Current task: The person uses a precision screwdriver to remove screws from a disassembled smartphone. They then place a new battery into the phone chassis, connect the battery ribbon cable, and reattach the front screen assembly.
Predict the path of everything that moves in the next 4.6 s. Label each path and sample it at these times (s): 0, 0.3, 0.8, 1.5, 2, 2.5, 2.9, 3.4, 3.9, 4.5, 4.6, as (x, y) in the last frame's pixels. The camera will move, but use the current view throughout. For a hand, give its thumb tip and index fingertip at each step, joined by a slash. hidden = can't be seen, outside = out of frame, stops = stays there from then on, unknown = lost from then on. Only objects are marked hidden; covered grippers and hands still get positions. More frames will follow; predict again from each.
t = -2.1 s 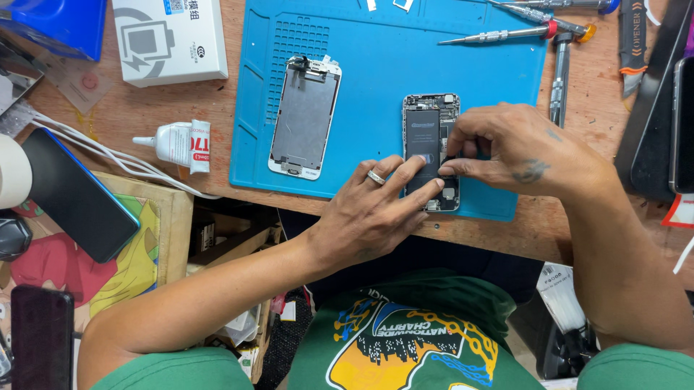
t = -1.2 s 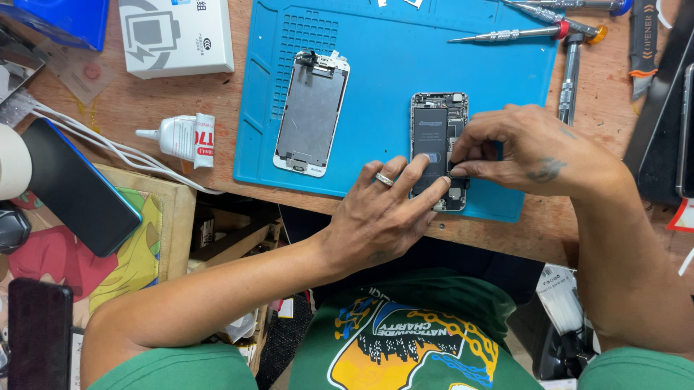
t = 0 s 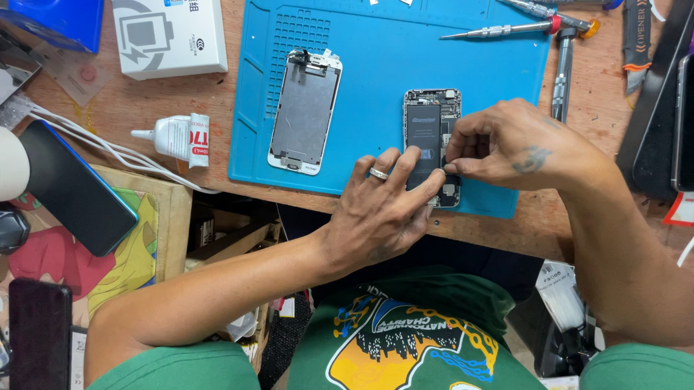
left hand: (423, 208)/(438, 171) (421, 203)/(431, 169) (419, 216)/(433, 188) (425, 215)/(445, 182) (425, 216)/(444, 182) (425, 216)/(446, 181) (424, 215)/(445, 181) (425, 216)/(446, 179) (425, 216)/(446, 181) (418, 216)/(433, 186) (419, 215)/(432, 186)
right hand: (447, 172)/(457, 159) (468, 167)/(461, 149) (445, 179)/(463, 155) (443, 167)/(455, 150) (448, 169)/(459, 150) (448, 171)/(459, 153) (447, 171)/(455, 150) (448, 171)/(461, 154) (450, 171)/(461, 157) stops

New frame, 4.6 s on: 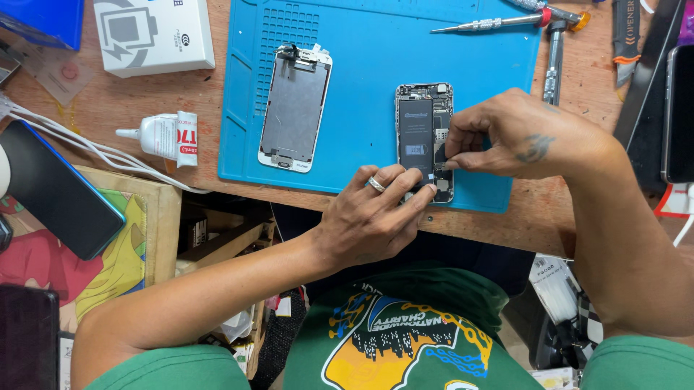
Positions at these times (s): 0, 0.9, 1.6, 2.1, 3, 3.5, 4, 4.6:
left hand: (414, 214)/(428, 185) (414, 214)/(438, 174) (416, 213)/(433, 169) stops

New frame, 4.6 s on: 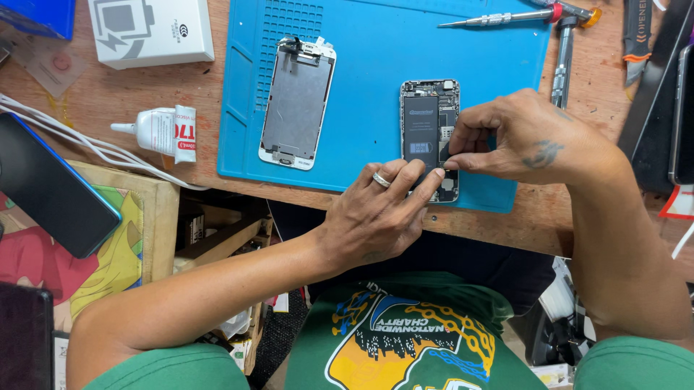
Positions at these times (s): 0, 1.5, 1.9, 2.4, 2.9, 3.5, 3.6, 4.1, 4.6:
small metal connector bracket: hidden outside outside outside (409, 58) (451, 143) (452, 148) (441, 167) (443, 166)
right hand: (445, 170)/(461, 148) (435, 173)/(450, 154) (445, 138)/(455, 122) outside outside (467, 147)/(456, 132) (466, 153)/(459, 139) (449, 172)/(448, 163) (453, 171)/(453, 162)

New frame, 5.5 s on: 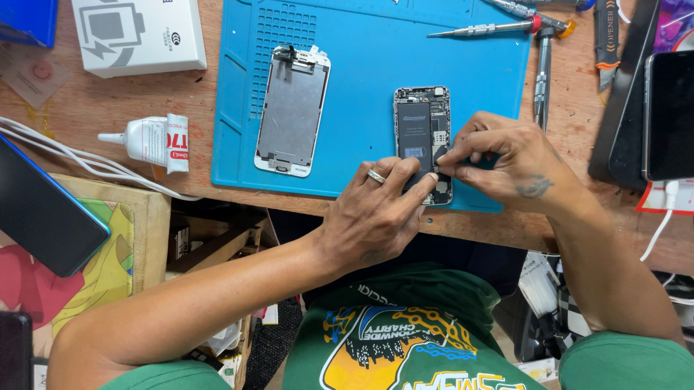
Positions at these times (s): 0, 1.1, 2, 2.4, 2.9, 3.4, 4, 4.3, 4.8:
red-capped precision screwdriver: (485, 29) (485, 29) (485, 29) (485, 29) (466, 20) outside (469, 42) (527, 134) (513, 167)
right hand: (446, 174)/(442, 163) (447, 170)/(444, 157) (456, 151)/(452, 138) (504, 62)/(509, 41) (480, 23)/(491, 18) outside (510, 25)/(526, 24) (553, 123)/(574, 112) (526, 164)/(544, 157)

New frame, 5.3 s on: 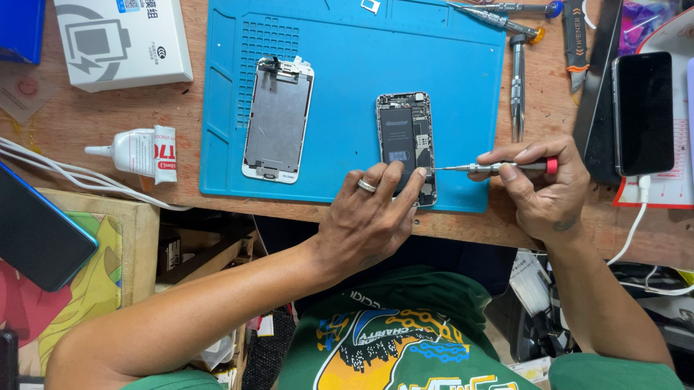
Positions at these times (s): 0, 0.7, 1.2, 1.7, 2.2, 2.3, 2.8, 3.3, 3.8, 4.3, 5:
open phone chassis with battery: (407, 149) (406, 150) (407, 150) (405, 150) (406, 149) (406, 150) (408, 153) (412, 155) (416, 151) (414, 148) (420, 143)
red-capped precision screwdriver: (496, 168) (498, 165) (496, 167) (467, 168) (464, 168) (464, 169) (491, 93) (478, 90) (467, 87) stops
SIM card tray: (370, 5) (370, 5) (370, 5) (370, 5) (370, 5) (370, 5) (370, 5) (370, 5) (416, 77) (459, 144) (472, 127)
left hand: (409, 209)/(419, 169) (408, 211)/(417, 170) (408, 209)/(419, 170) (408, 210)/(417, 168) (405, 208)/(418, 168) (409, 206)/(418, 169) (408, 210)/(421, 168) (414, 216)/(415, 177) (416, 211)/(418, 173) (415, 206)/(426, 168) (426, 207)/(419, 160)
right hand: (507, 162)/(522, 154) (510, 159)/(525, 152) (509, 161)/(524, 153) (445, 179)/(462, 147) (450, 174)/(459, 158) (447, 178)/(460, 161) (484, 98)/(509, 97) (409, 43)/(422, 32) (380, 9)/(395, 6) (460, 148)/(456, 135) (463, 129)/(457, 122)

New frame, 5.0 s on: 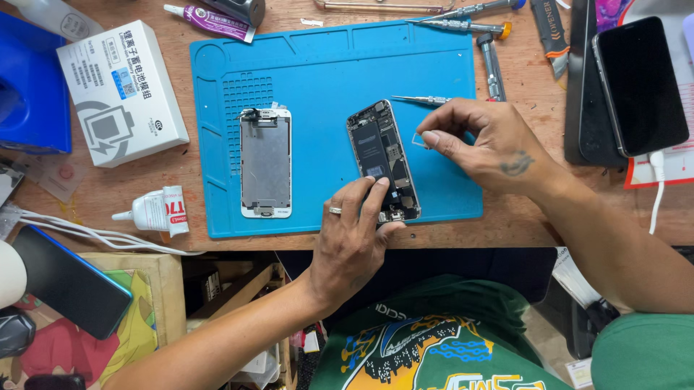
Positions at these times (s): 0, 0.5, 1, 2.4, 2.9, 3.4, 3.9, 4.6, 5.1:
SIM card tray: (421, 141) (406, 151) (404, 144) (398, 153) (393, 156) (391, 151) (396, 151) (390, 153) hidden
left hand: (403, 222)/(385, 178) (401, 222)/(384, 180) (400, 222)/(383, 181) (397, 219)/(376, 181) (397, 217)/(376, 181) (402, 226)/(374, 185) (394, 220)/(376, 184) (394, 223)/(377, 187) (391, 221)/(371, 188)
right hand: (427, 140)/(422, 133) (416, 149)/(412, 140) (422, 141)/(418, 134) (419, 141)/(419, 131) (419, 144)/(414, 133) (410, 135)/(407, 129) (406, 141)/(404, 132) (388, 146)/(384, 122) (388, 135)/(377, 116)

